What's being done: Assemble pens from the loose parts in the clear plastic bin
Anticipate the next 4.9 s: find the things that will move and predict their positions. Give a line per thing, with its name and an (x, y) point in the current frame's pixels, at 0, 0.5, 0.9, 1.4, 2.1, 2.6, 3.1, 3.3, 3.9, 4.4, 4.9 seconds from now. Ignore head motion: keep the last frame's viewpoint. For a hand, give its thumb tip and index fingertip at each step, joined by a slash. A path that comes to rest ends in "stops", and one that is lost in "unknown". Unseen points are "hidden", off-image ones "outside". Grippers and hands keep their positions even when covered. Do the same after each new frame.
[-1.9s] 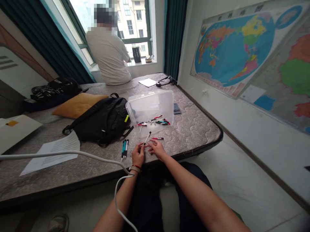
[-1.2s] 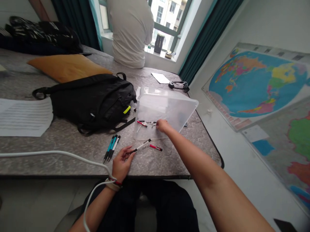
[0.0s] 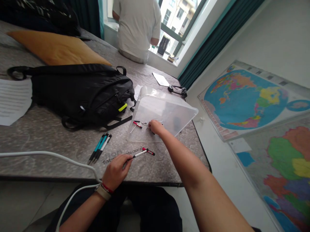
white pen with black grip: (138, 155) (139, 154) (141, 158) (144, 160) (143, 159) (142, 161) stops
right hand: (151, 128)/(149, 128) (156, 141)/(154, 139) (155, 157)/(154, 156) (157, 156)/(158, 157) (154, 156)/(155, 158) (154, 156)/(150, 163) (155, 157)/(149, 171) (155, 159)/(150, 166) (156, 159)/(150, 165) (155, 161)/(150, 164) (150, 163)/(148, 157)

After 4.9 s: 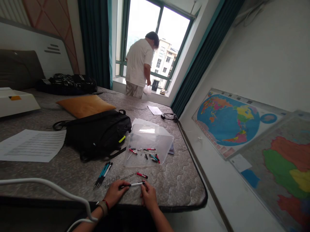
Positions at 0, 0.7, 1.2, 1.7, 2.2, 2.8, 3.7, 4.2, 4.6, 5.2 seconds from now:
white pen with black grip: (135, 184) (135, 184) (132, 183) (124, 183) (123, 180) (123, 181) (123, 181) (124, 181) (126, 182) (127, 184)
left hand: (129, 187)/(129, 185) (130, 186)/(129, 184) (127, 181)/(127, 180) (127, 182)/(127, 184) (126, 181)/(124, 183) (125, 182)/(125, 182) (125, 182)/(125, 181) (126, 183)/(126, 182) (128, 186)/(128, 183) (128, 187)/(128, 185)
right hand: (142, 184)/(141, 180) (143, 181)/(143, 186) (139, 184)/(141, 188) (142, 181)/(142, 188) (144, 166)/(144, 166) (146, 157)/(146, 156) (141, 158)/(140, 158) (135, 178)/(136, 178) (132, 182)/(133, 181) (131, 182)/(133, 180)

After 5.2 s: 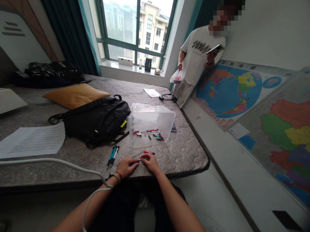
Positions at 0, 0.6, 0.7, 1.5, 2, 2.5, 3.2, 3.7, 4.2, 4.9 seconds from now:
right hand: (141, 159)/(141, 157) (139, 159)/(141, 157) (140, 159)/(141, 157) (141, 162)/(140, 162) stops

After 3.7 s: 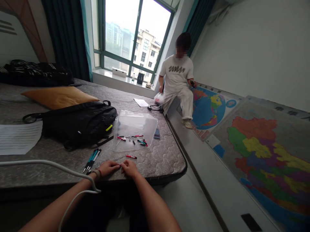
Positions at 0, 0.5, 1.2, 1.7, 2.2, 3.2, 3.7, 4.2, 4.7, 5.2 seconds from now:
white pen with black grip: (119, 166) (120, 167) (120, 165) (118, 163) (118, 160) (117, 164) (120, 163) (121, 163) (121, 160) (115, 155)
right hand: (121, 165)/(121, 168) (122, 165)/(122, 168) (122, 164)/(122, 168) (129, 157)/(124, 162) (130, 156)/(126, 160) (125, 159)/(126, 165) (127, 157)/(128, 163) (126, 157)/(128, 162) (150, 160)/(151, 159) (151, 162)/(153, 158)

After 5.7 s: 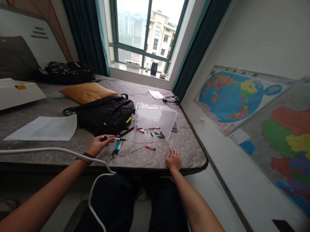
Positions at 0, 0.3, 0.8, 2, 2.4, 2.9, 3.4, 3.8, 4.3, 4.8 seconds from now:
white pen with black grip: (114, 139) (113, 144) (110, 141) hidden hidden (111, 151) stops
red pen barrel: (140, 130) (140, 130) (140, 130) hidden hidden (134, 149) (132, 151) (132, 150) stops
short black pen grip: (152, 135) (152, 135) (152, 135) (152, 135) (152, 135) (152, 135) (152, 135) (152, 135) (149, 138) (145, 142)
left hand: (114, 139)/(114, 138) (114, 135)/(113, 140) (113, 141)/(109, 146) (147, 131)/(145, 132) (147, 136)/(148, 136) (133, 156)/(136, 154) (133, 154)/(133, 152) (132, 154)/(134, 149) stops
right hand: (170, 154)/(171, 150) (170, 154)/(171, 150) (170, 155)/(171, 150) (170, 155)/(171, 150) (170, 155)/(171, 150) (170, 155)/(171, 150) (170, 155)/(171, 151) (159, 141)/(158, 141) (150, 132)/(149, 131) (146, 136)/(146, 135)

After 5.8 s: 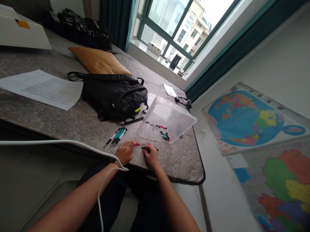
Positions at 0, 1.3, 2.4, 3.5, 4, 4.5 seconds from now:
right hand: (144, 149)/(143, 147) (163, 136)/(162, 135) (138, 146)/(139, 146) (150, 144)/(150, 142) (166, 132)/(166, 130) (165, 130)/(166, 129)

